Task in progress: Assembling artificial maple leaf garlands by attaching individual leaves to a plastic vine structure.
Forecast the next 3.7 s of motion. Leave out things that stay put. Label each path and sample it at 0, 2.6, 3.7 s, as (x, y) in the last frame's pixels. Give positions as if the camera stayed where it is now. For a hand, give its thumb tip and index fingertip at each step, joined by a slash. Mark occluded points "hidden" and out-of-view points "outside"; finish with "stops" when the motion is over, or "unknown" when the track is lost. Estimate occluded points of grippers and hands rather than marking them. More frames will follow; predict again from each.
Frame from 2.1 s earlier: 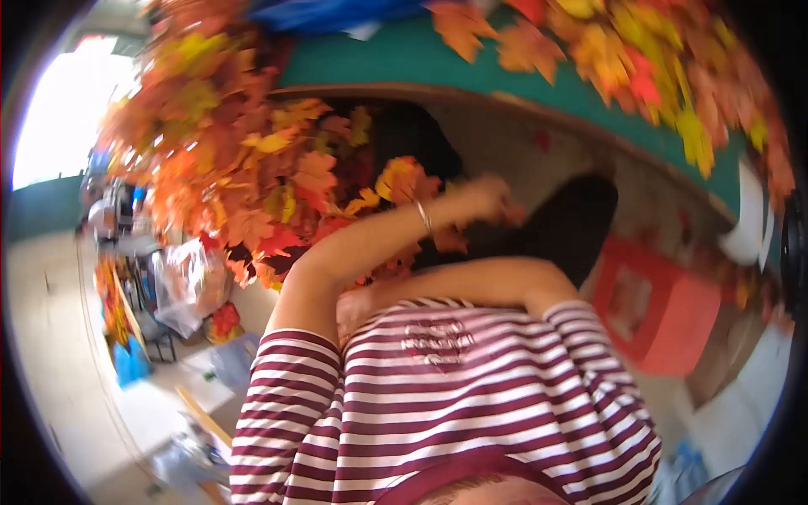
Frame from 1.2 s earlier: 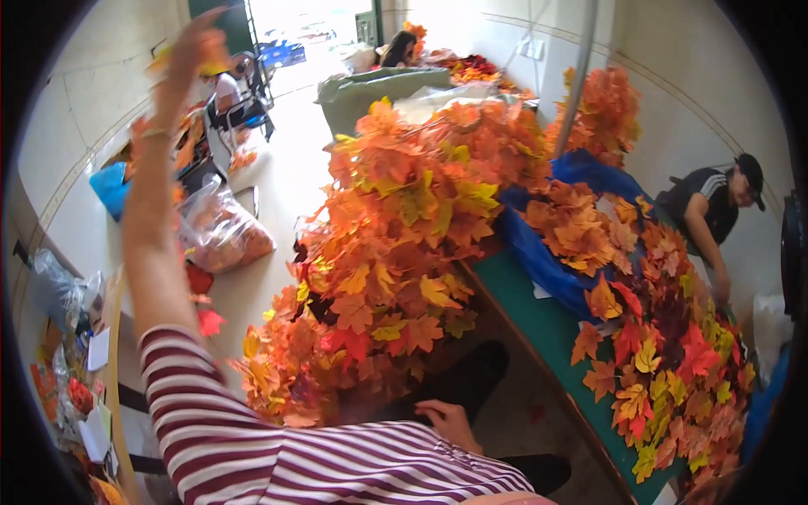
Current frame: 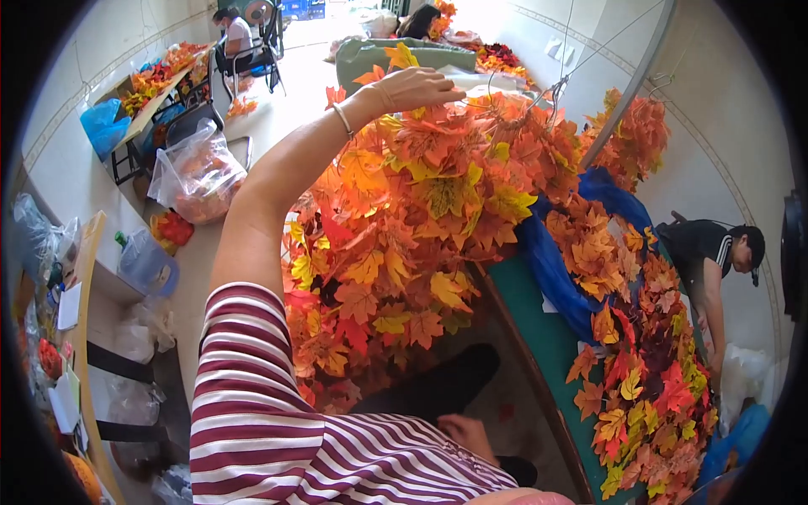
left hand: (438, 95)/(465, 92) (309, 242)/(311, 232) (531, 467)/(545, 461)
right hand: (447, 425)/(441, 418) outside/(446, 501) (519, 475)/(524, 474)

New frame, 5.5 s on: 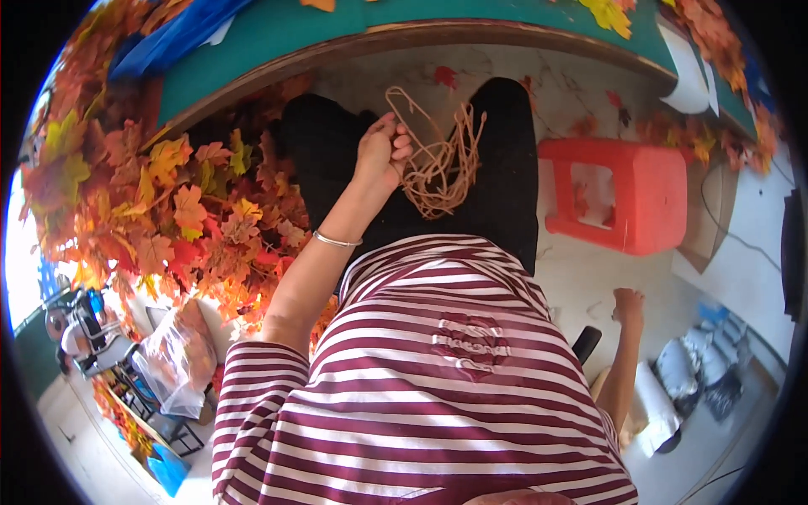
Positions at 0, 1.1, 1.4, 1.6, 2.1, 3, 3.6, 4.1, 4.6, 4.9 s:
brown plastic vine with loop ends: (439, 164) (478, 173) (479, 165) (474, 163) (398, 176) (422, 203) (480, 260) (500, 257) (411, 169) (491, 177)
left hand: (391, 120)/(395, 113) (375, 177)/(394, 196) (322, 196)/(343, 216) (314, 201)/(333, 217) (305, 220)/(335, 239) (109, 386)/(118, 395) (90, 391)/(85, 386) (93, 398)/(85, 386) (122, 372)/(116, 346) (411, 213)/(416, 174)
right hand: (611, 297)/(610, 281) (563, 93)/(562, 100) (570, 87)/(573, 91) (562, 94)/(566, 94) (480, 114)/(470, 107) (590, 81)/(589, 76) (636, 110)/(639, 104) (677, 119)/(678, 127) (562, 105)/(554, 83) (545, 138)/(542, 130)

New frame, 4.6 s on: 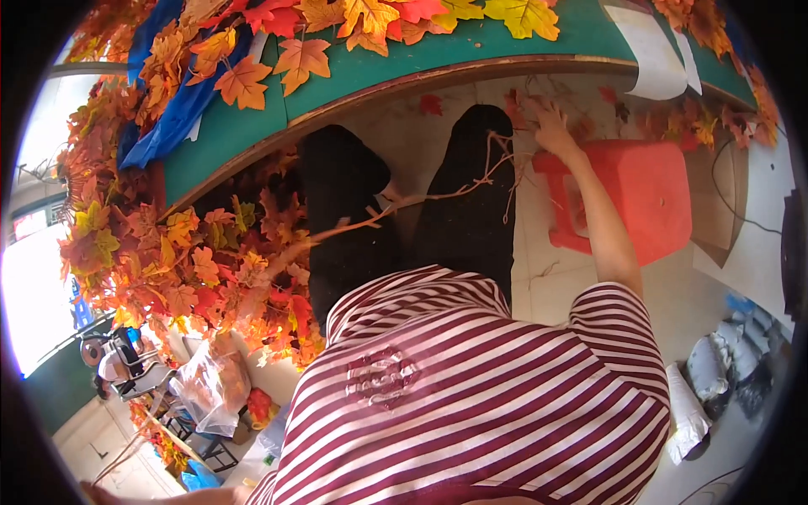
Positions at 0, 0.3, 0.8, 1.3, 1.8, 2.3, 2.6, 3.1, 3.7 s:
brown plastic vine with loop ends: (379, 217) (448, 219) (448, 210) (424, 184) (401, 195) (417, 192) (437, 208) (390, 175) (314, 189)
left hand: (154, 374)/(150, 357) (351, 268)/(356, 233) (424, 226)/(424, 214) (427, 186)/(422, 186) (429, 210)/(423, 202) (469, 241)/(462, 234) (494, 281)/(488, 275) (395, 159)/(413, 149) (264, 95)/(315, 61)
right hand: (548, 122)/(537, 99) (520, 165)/(520, 155) (524, 162)/(512, 166) (510, 171)/(506, 184) (503, 155)/(499, 169) (517, 169)/(524, 172) (577, 168)/(581, 168) (585, 178)/(601, 165) (371, 195)/(358, 151)

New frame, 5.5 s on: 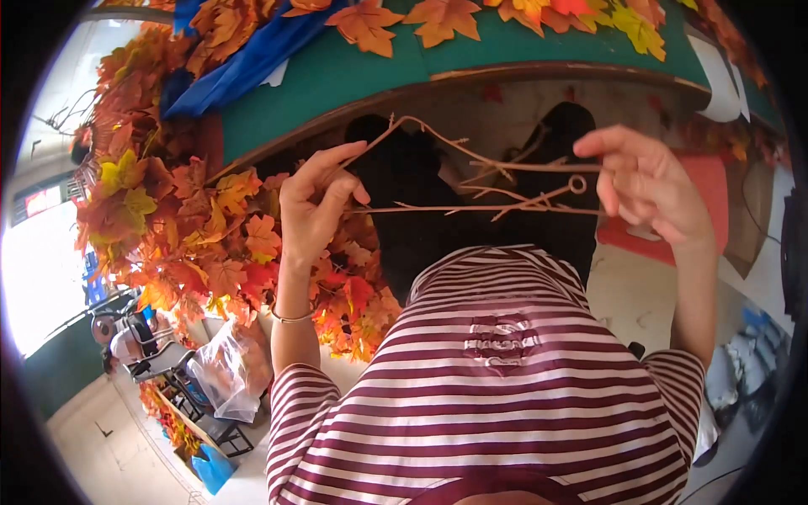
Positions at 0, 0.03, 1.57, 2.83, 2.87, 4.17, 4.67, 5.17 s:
brown plastic vine with loop ends: (480, 189) (485, 188) (287, 174) (266, 139) (245, 167) (372, 94) (414, 48) (393, 67)
orange maple leaf: hidden hidden hidden hidden hidden outside (477, 86) (458, 111)
left hand: (349, 174)/(355, 145) (353, 170)/(363, 145) (96, 169)/(96, 177) (204, 160)/(207, 137) (163, 237)/(156, 225) (368, 87)/(375, 82) (424, 48)/(430, 50) (403, 68)/(412, 68)
right hand: (621, 165)/(583, 133) (620, 163)/(584, 135) (524, 115)/(505, 106) (340, 134)/(328, 134) (359, 163)/(334, 156) outside (475, 52)/(478, 39) (450, 78)/(446, 63)

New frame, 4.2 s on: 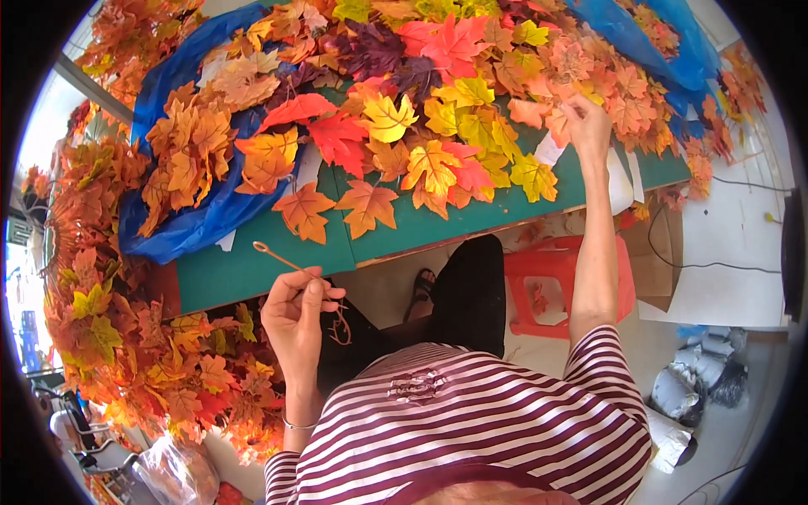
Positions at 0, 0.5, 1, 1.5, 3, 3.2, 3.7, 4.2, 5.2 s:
brown plastic vine with loop ends: (316, 284) (348, 249) (333, 268) (337, 265) (360, 286) (354, 308) (368, 268) (307, 271) (245, 261)
orange maple leaf: (559, 122) (395, 283) (381, 305) (380, 304) hidden hidden hidden (261, 300) (240, 301)
orange maple leaf: hidden hidden hidden hidden (417, 310) (417, 299) (366, 323) (303, 351) hidden
left hand: (313, 279)/(318, 272) (357, 252)/(360, 250) (341, 272)/(347, 269) (348, 275)/(357, 270) (380, 295)/(373, 271) (385, 295)/(386, 291) (376, 283)/(386, 278) (359, 292)/(350, 271) (279, 299)/(291, 299)
right hand: (567, 102)/(571, 104) (395, 254)/(397, 245) (375, 278)/(373, 267) (376, 277)/(373, 269) (391, 289)/(385, 278) (396, 294)/(399, 288) (370, 262)/(357, 254) (341, 321)/(316, 268) (258, 290)/(243, 259)

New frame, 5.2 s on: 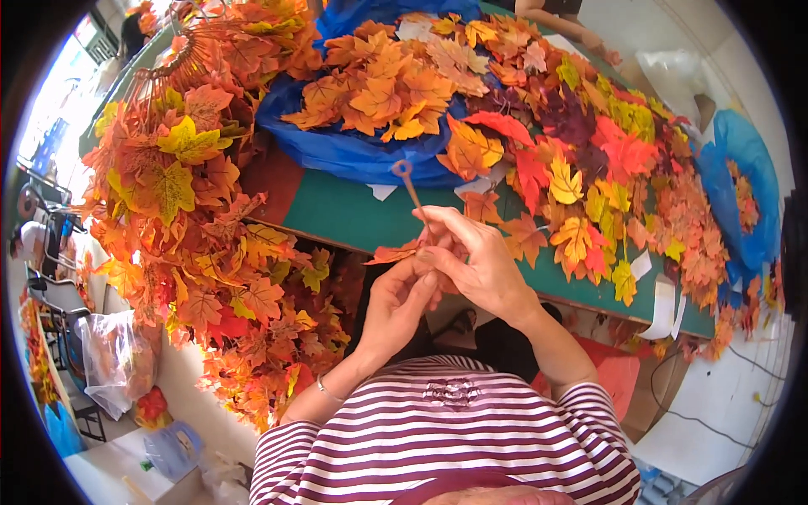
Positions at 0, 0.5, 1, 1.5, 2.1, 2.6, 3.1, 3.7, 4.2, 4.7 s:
brown plastic vine with loop ends: (423, 221) (424, 227) (447, 249) (490, 233) (498, 244) (483, 244) (478, 238) (496, 242) (474, 260) (405, 236)
orange maple leaf: (391, 254) (385, 256) (412, 262) (448, 250) (445, 265) (431, 272) (426, 271) (447, 280) (433, 294) (374, 273)
orange maple leaf: hidden hidden (473, 257) (505, 248) (520, 246) (513, 252) (510, 251) (511, 246) (486, 251) (432, 247)
yellow-green maple leaf: hidden hidden hidden (664, 188) (527, 309) (512, 323) (507, 318) (513, 324) (511, 330) (374, 318)
left hand: (434, 273)/(441, 279) (432, 255)/(440, 262) (447, 268)/(454, 273) (499, 260)/(504, 271) (506, 266)/(511, 275) (495, 270)/(500, 277) (495, 269)/(500, 275) (504, 277)/(507, 274) (478, 304)/(486, 286) (415, 301)/(411, 275)
right hand: (426, 255)/(425, 219) (458, 267)/(446, 234) (626, 229)/(628, 219) (658, 206)/(656, 211) (517, 272)/(526, 267) (507, 287)/(512, 274) (510, 284)/(514, 275) (516, 279)/(519, 274) (497, 295)/(492, 283) (398, 307)/(417, 287)

